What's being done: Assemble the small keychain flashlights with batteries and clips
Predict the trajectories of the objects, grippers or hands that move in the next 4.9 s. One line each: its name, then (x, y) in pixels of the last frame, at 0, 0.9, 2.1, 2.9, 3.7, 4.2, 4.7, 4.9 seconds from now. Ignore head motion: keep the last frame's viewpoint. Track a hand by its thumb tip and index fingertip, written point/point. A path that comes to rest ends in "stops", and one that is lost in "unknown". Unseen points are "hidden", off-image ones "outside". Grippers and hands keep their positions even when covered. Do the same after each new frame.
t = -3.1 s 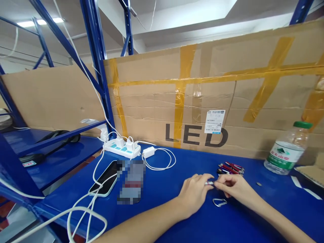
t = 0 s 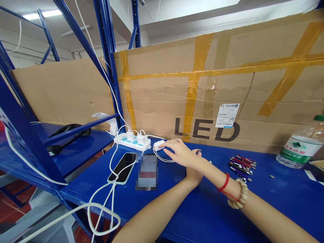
silver keychain flashlight: hidden hidden hidden (214, 160) (193, 162) (209, 166) (214, 163) (211, 162)
left hand: (198, 153)/(202, 152) (202, 152)/(199, 151) (210, 159)/(213, 159) (213, 160)/(216, 161) (217, 164)/(217, 164) (216, 165)/(216, 164) (213, 164)/(214, 164) (212, 163)/(214, 164)
right hand: (163, 150)/(157, 150) (176, 154)/(169, 146) (213, 168)/(206, 169) (217, 163)/(214, 163) (218, 164)/(218, 162) (217, 165)/(220, 163) (215, 164)/(217, 164) (215, 165)/(214, 161)

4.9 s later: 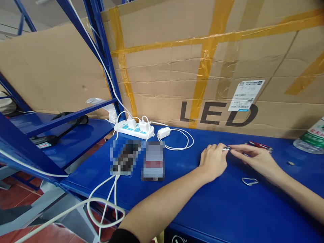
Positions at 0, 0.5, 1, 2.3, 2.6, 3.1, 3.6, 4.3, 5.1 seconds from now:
silver keychain flashlight: (225, 149) (233, 154) (238, 158) (234, 154) (229, 150) (223, 147) (219, 146) (228, 151) (230, 151)
silver carabiner clip: (250, 182) (250, 182) (250, 182) (250, 182) (250, 182) (240, 171) (230, 154) (234, 156) (237, 157)
left hand: (227, 150)/(228, 151) (235, 157)/(234, 155) (236, 160)/(238, 163) (235, 156)/(233, 156) (230, 152)/(232, 152) (227, 150)/(226, 146) (224, 147)/(223, 148) (228, 153)/(232, 154) (232, 153)/(232, 154)
right hand: (230, 152)/(228, 148) (240, 157)/(240, 158) (242, 161)/(246, 165) (238, 155)/(237, 158) (242, 157)/(234, 152) (250, 173)/(244, 171) (241, 156)/(232, 155) (236, 158)/(228, 154) (239, 157)/(234, 160)

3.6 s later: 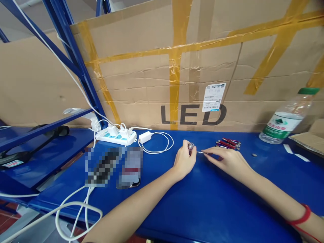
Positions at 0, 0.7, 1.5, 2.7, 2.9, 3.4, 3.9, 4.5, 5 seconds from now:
silver keychain flashlight: (190, 146) (197, 151) (198, 151) (201, 152) (200, 152) (199, 151) (201, 152) (199, 150) (194, 150)
left hand: (194, 147)/(193, 148) (198, 153)/(200, 153) (200, 152)/(199, 154) (203, 154)/(206, 155) (204, 153)/(208, 156) (203, 153)/(206, 152) (205, 154)/(207, 151) (203, 151)/(203, 156) (198, 151)/(199, 151)
right hand: (207, 155)/(202, 154) (203, 157)/(199, 153) (204, 155)/(202, 159) (207, 152)/(198, 147) (206, 152)/(197, 147) (206, 152)/(197, 147) (207, 151)/(198, 146) stops

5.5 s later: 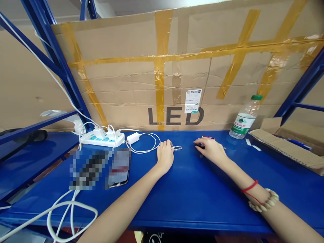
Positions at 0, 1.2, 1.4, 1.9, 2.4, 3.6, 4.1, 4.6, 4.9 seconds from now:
silver keychain flashlight: (172, 148) (158, 148) stops
silver carabiner clip: (178, 148) (167, 144) stops
purple keychain flashlight: hidden (188, 148) (185, 154) (181, 150) (181, 148) (182, 150) (181, 147) (183, 147) (183, 148)
small button battery stack: (225, 148) (225, 148) (225, 148) hidden hidden (189, 145) (186, 147) (186, 147) hidden
left hand: (172, 148)/(172, 147) (184, 153)/(183, 145) (183, 153)/(184, 154) (186, 150)/(180, 154) (183, 149)/(182, 151) (183, 150)/(182, 149) (181, 148)/(184, 146) (183, 150)/(186, 148) (183, 150)/(186, 148)
right hand: (197, 146)/(193, 145) (190, 149)/(189, 148) (185, 153)/(184, 151) (228, 145)/(224, 143) (225, 147)/(219, 148) (191, 145)/(186, 141) (189, 147)/(185, 143) (187, 149)/(184, 142) (187, 150)/(183, 143)

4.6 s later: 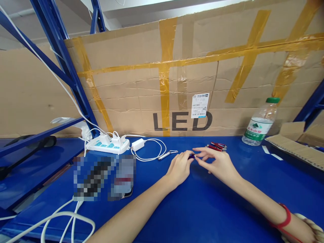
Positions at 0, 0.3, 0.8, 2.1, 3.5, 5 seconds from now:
right hand: (197, 158)/(192, 150) (197, 159)/(191, 151) (196, 159)/(189, 150) (228, 156)/(218, 154) (213, 149)/(214, 151) (208, 147)/(206, 146)

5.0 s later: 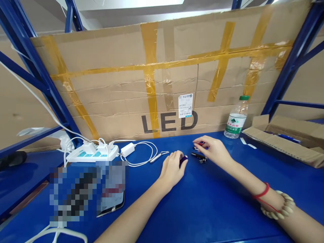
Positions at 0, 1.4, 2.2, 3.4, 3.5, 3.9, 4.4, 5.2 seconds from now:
right hand: (196, 145)/(194, 144) (204, 150)/(205, 151) (187, 156)/(184, 157) (188, 156)/(183, 156) (190, 155)/(185, 154) (191, 153)/(187, 155) (191, 152)/(190, 155) (187, 152)/(185, 154)

